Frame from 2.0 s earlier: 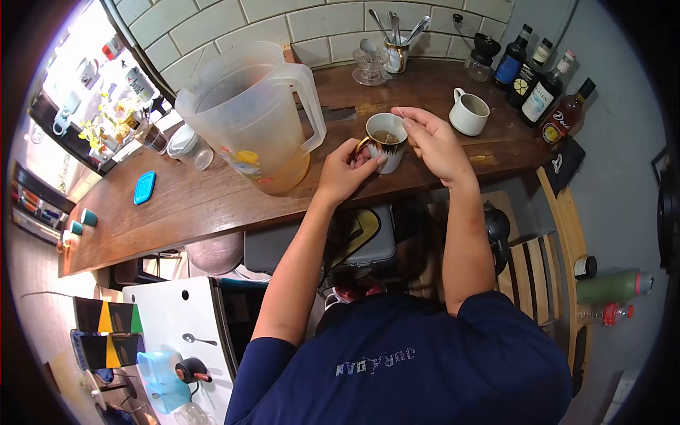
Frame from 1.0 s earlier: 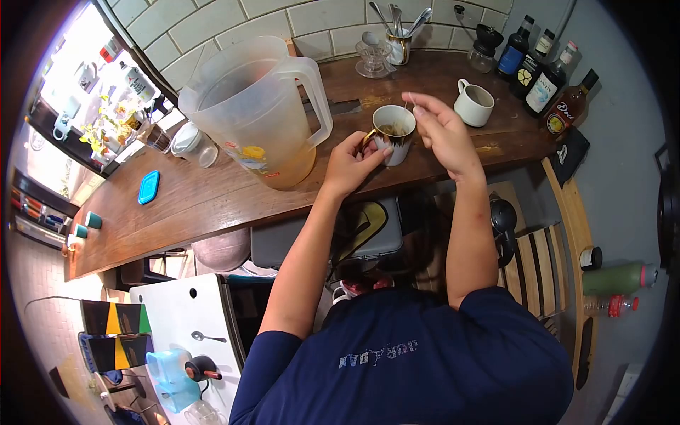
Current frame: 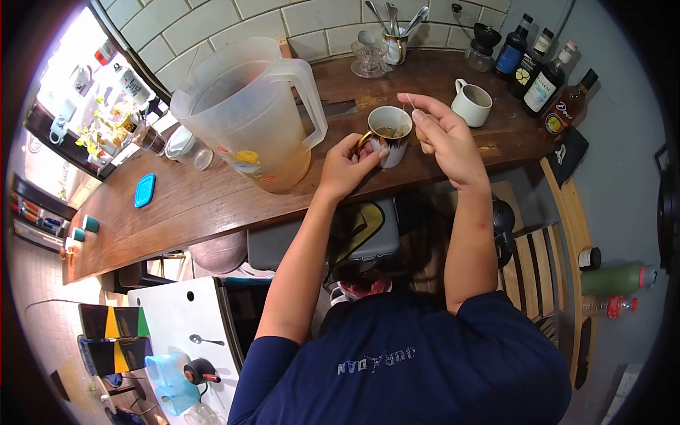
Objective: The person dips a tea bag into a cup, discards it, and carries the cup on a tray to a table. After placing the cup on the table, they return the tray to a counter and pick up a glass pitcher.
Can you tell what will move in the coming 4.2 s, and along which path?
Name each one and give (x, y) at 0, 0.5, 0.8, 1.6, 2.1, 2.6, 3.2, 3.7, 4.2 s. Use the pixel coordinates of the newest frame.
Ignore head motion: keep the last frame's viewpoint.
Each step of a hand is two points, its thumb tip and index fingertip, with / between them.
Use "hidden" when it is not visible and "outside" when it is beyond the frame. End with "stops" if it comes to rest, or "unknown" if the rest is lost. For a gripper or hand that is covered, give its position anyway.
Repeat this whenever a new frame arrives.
right hand: (416, 112)/(400, 99) (409, 115)/(394, 101) (412, 112)/(395, 98) (408, 117)/(394, 100) (404, 122)/(394, 108) (410, 115)/(396, 97) (403, 121)/(391, 108) (413, 114)/(395, 101) (407, 120)/(393, 107)

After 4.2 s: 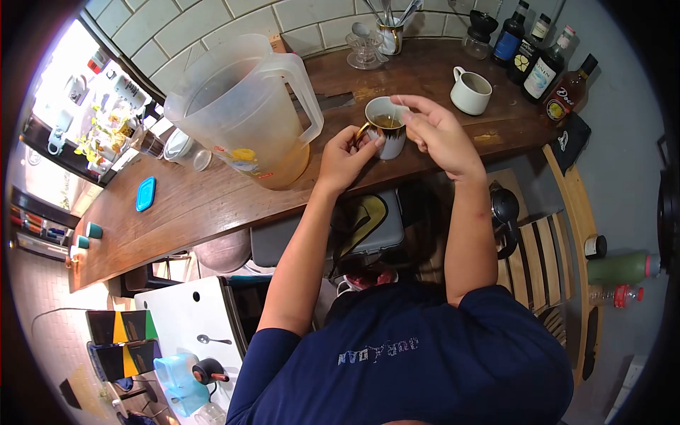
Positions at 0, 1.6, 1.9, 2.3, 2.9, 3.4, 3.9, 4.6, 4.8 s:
right hand: (404, 110)/(390, 97) (410, 103)/(393, 89) (407, 103)/(392, 91) (410, 101)/(392, 91) (405, 103)/(391, 92) (409, 97)/(396, 84) (407, 102)/(395, 88) (421, 85)/(405, 76) (415, 80)/(400, 72)

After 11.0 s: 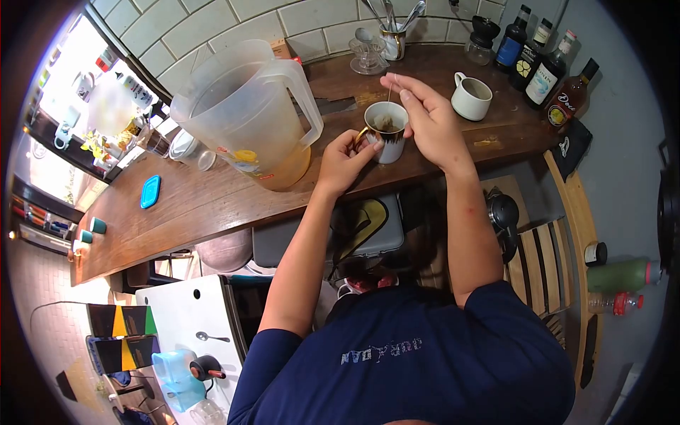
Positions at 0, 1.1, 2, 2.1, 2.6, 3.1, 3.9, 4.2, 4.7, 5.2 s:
right hand: (404, 90)/(388, 78) (404, 90)/(392, 76) (401, 103)/(389, 90) (396, 109)/(383, 98) (407, 97)/(394, 81) (412, 92)/(398, 74) (405, 72)/(387, 59) (417, 73)/(401, 58) (402, 85)/(384, 68) (414, 77)/(396, 60)

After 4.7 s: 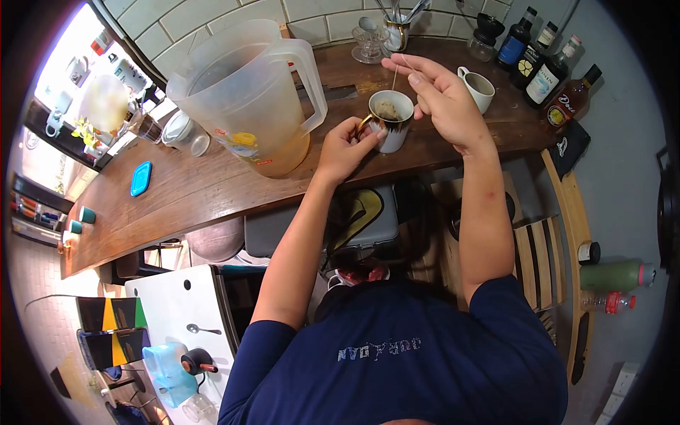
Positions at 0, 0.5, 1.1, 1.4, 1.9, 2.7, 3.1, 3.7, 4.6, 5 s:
white mug with gold handle: (390, 122) (390, 122) (390, 122) (389, 121) (389, 121) (389, 121) (389, 120) (389, 120) (412, 169) (351, 277)
tea bag on a string: (387, 109) (392, 107) (399, 105) (401, 97) (407, 86) (478, 78) hidden hidden hidden hidden
right hand: (413, 73)/(394, 56) (424, 67)/(406, 49) (428, 65)/(410, 46) (429, 63)/(413, 46) (442, 49)/(428, 29) (506, 55)/(497, 44) (501, 94)/(493, 87) (449, 139)/(462, 121) (414, 202)/(429, 139) (365, 301)/(355, 242)

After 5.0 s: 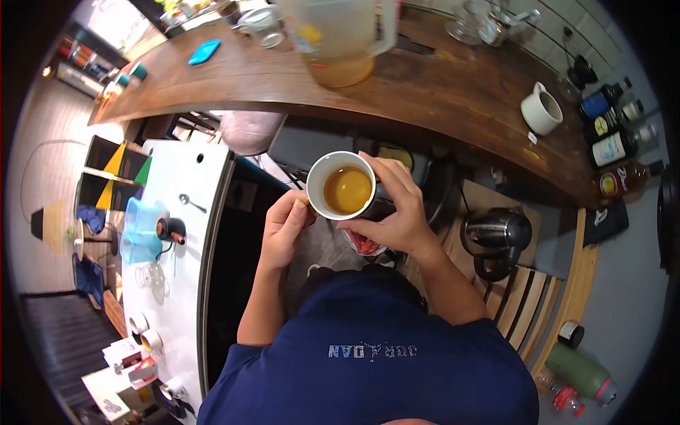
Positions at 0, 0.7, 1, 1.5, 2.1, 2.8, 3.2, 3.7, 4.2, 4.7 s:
white mug with gold handle: (342, 187) (172, 277) (166, 295) (159, 316) (153, 323) (148, 317) stops
left hand: (295, 202)/(317, 200) (159, 297)/(171, 297) (160, 313)/(169, 314) (157, 335)/(165, 332) (151, 337)/(156, 334) (146, 330)/(152, 327) (146, 330)/(151, 326) (160, 341)/(160, 336) (166, 357)/(169, 355) (214, 414)/(216, 411)
right hand: (344, 221)/(362, 152) (179, 294)/(160, 263) (174, 307)/(153, 283) (166, 325)/(145, 307) (157, 332)/(144, 314) (152, 324)/(138, 310) (153, 325)/(139, 308) (158, 329)/(145, 312) (155, 333)/(153, 331) (180, 388)/(184, 386)

